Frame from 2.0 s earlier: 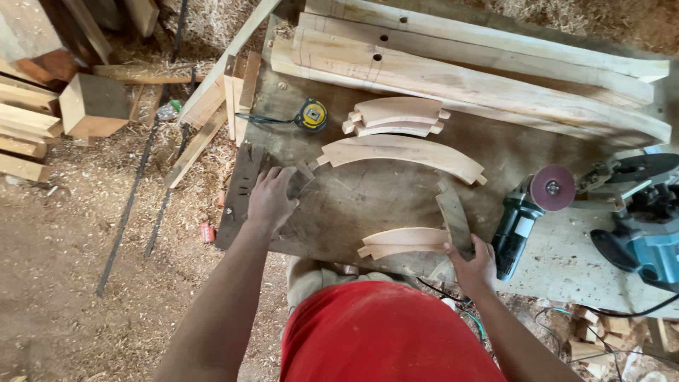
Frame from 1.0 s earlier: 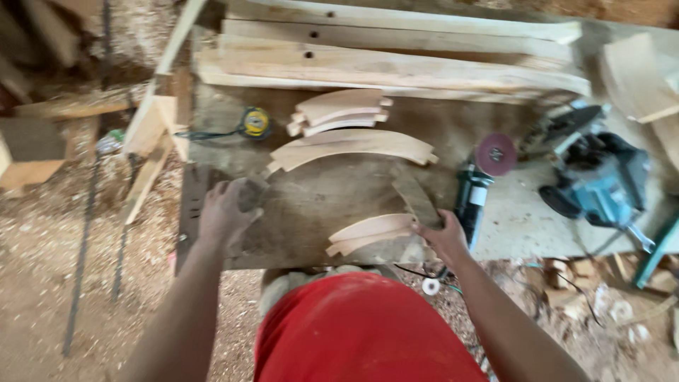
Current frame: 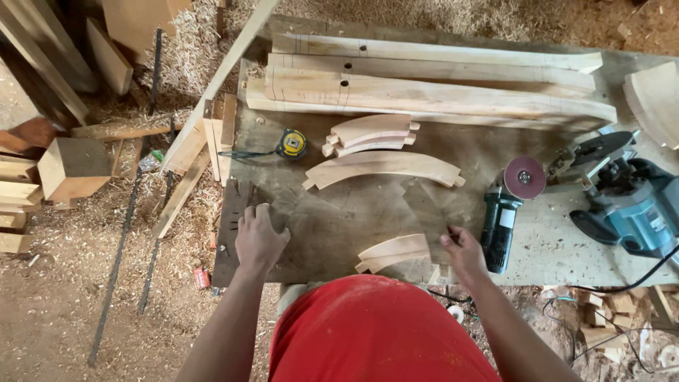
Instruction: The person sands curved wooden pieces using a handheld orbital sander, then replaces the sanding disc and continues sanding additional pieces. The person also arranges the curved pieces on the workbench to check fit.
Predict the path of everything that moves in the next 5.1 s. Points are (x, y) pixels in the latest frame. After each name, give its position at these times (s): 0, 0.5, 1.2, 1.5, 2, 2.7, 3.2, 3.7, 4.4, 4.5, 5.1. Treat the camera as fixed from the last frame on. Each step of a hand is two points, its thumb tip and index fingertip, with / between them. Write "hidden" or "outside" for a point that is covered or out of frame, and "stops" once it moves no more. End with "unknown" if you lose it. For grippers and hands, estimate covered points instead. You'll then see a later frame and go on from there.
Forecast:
dark curved wooden template: (279, 215) (296, 201) (386, 126) (383, 128) (354, 194) (328, 230) (326, 231) (326, 228) (326, 229) (327, 228) (324, 201)
dark curved wooden template: (429, 218) (415, 219) (412, 222) (411, 224) (414, 205) (410, 215) stops
short pale curved wooden piece: (370, 126) (370, 126) (388, 132) (385, 134) hidden hidden hidden hidden hidden hidden (332, 227)
left hand: (288, 231)/(268, 205) (305, 217)/(289, 190) (379, 141)/(376, 115) (368, 147)/(373, 120) (339, 211)/(344, 184) (293, 258)/(281, 231) (297, 259)/(280, 232) (296, 259)/(280, 233) (298, 260)/(280, 234) (298, 259)/(280, 234) (289, 234)/(272, 207)
right hand: (443, 238)/(444, 234) (431, 236)/(434, 229) (428, 242)/(439, 230) (427, 244)/(437, 231) (419, 210)/(423, 198) (373, 230)/(375, 217) (374, 232)/(376, 219) (370, 229)/(375, 218) (372, 228)/(375, 215) (372, 229)/(375, 216) (376, 200)/(379, 188)

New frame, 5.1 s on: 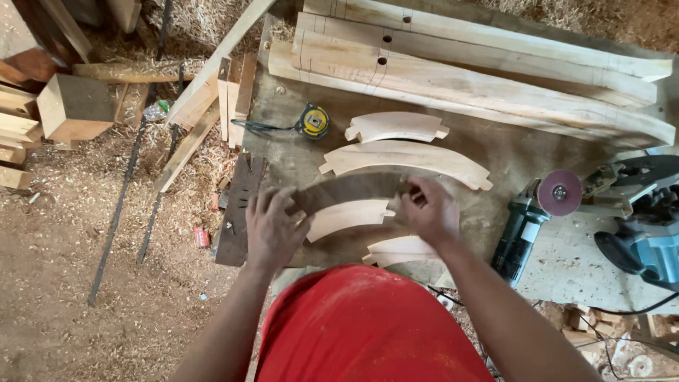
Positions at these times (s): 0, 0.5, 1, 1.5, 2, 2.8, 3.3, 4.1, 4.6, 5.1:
dark curved wooden template: (348, 190) (346, 216) (349, 215) (377, 168) (397, 170) stops
dark curved wooden template: (436, 213) (436, 213) (434, 215) (437, 218) (443, 229) (345, 220) (337, 223) (344, 221) stops
left hand: (309, 222)/(293, 193) (316, 247)/(301, 219) (328, 239)/(319, 208) (355, 190)/(351, 160) (378, 187)/(375, 153) (308, 251)/(296, 219) (304, 247)/(297, 233) stops
right hand: (404, 195)/(409, 182) (397, 226)/(400, 211) (433, 243)/(460, 212) (439, 249)/(462, 225) (439, 260)/(463, 239) (372, 237)/(368, 205) (367, 235)/(358, 204) (395, 235)/(396, 195) (384, 232)/(386, 201) (385, 234)/(386, 203)

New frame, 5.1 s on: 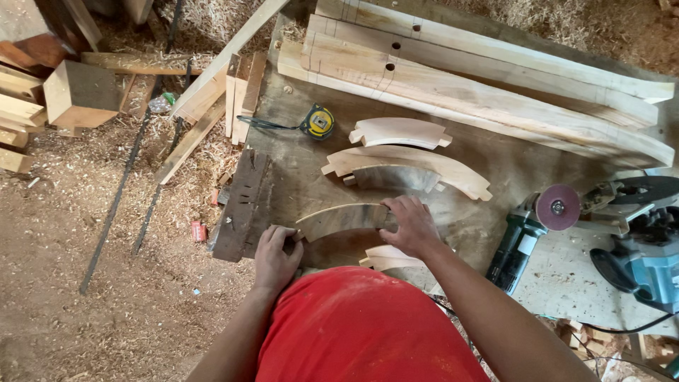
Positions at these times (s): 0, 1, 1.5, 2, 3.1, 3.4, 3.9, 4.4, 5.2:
dark curved wooden template: (395, 178) (395, 178) (395, 178) (395, 178) (395, 178) (399, 184) (435, 263) outside hidden
dark curved wooden template: (343, 220) (344, 219) (341, 219) (344, 217) (382, 200) (413, 186) (459, 268) outside hidden
left hand: (300, 241)/(293, 233) (299, 244)/(291, 229) (299, 245)/(291, 229) (299, 244)/(292, 228) (374, 219)/(377, 190) (393, 199)/(401, 168) (423, 267)/(449, 237) (491, 211)/(500, 178) (430, 261)/(421, 235)
right hand: (383, 235)/(385, 204) (392, 235)/(400, 195) (412, 253)/(425, 235) (411, 251)/(424, 236) (428, 280)/(441, 261) (443, 305)/(454, 287) (475, 292)/(488, 265) outside unknown

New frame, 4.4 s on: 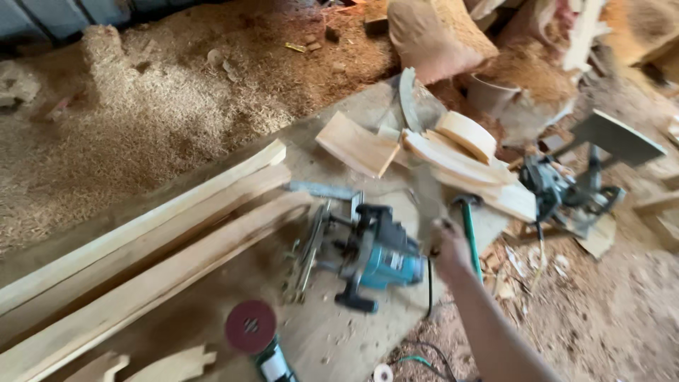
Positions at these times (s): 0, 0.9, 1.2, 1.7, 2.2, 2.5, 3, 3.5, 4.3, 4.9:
green angle grinder with sanding disc: (267, 355) (267, 355) (288, 314) outside outside outside outside outside outside outside
left hand: (234, 343)/(213, 311) outside outside outside outside outside outside outside outside outside

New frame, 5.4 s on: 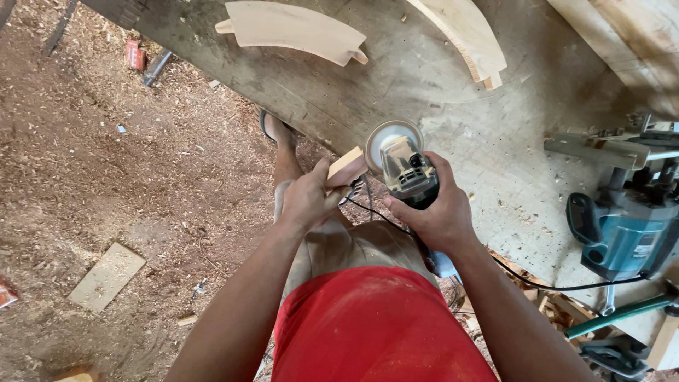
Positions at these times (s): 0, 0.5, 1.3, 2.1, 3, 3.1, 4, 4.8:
green angle grinder with sanding disc: (412, 184) (413, 187) (415, 182) (414, 185) (416, 186) (416, 186) (420, 186) (441, 187)
left hand: (349, 189)/(330, 173) (349, 188)/(331, 174) (348, 189)/(332, 170) (350, 191)/(332, 171) (349, 187)/(330, 181) (348, 187)/(330, 181) (343, 186)/(333, 181) (337, 184)/(330, 157)
right hand: (388, 201)/(425, 155) (390, 206)/(425, 159) (394, 201)/(429, 154) (393, 203)/(426, 156) (394, 205)/(428, 157) (395, 206)/(428, 159) (398, 205)/(431, 160) (416, 206)/(452, 158)

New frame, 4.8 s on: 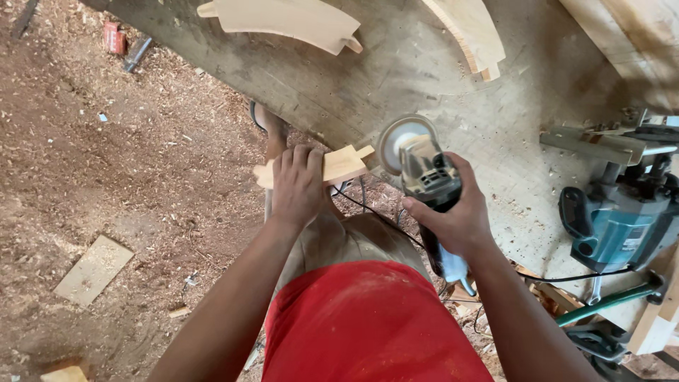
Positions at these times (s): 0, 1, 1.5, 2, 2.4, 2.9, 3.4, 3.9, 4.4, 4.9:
green angle grinder with sanding disc: (433, 186) (411, 184) (412, 184) (417, 183) (410, 182) (412, 182) (424, 181) (411, 179) (438, 176) (452, 182)
left hand: (327, 180)/(320, 152) (318, 172)/(318, 156) (318, 175)/(317, 155) (320, 172)/(319, 155) (317, 174)/(318, 155) (318, 172)/(319, 153) (325, 178)/(321, 153) (325, 179)/(322, 153) (326, 181)/(323, 151) (333, 177)/(329, 163)
right hand: (408, 204)/(444, 157) (387, 206)/(421, 155) (390, 206)/(421, 156) (395, 205)/(427, 155) (386, 204)/(420, 154) (389, 204)/(422, 154) (399, 200)/(434, 153) (386, 199)/(422, 147) (410, 192)/(447, 148) (429, 190)/(459, 152)

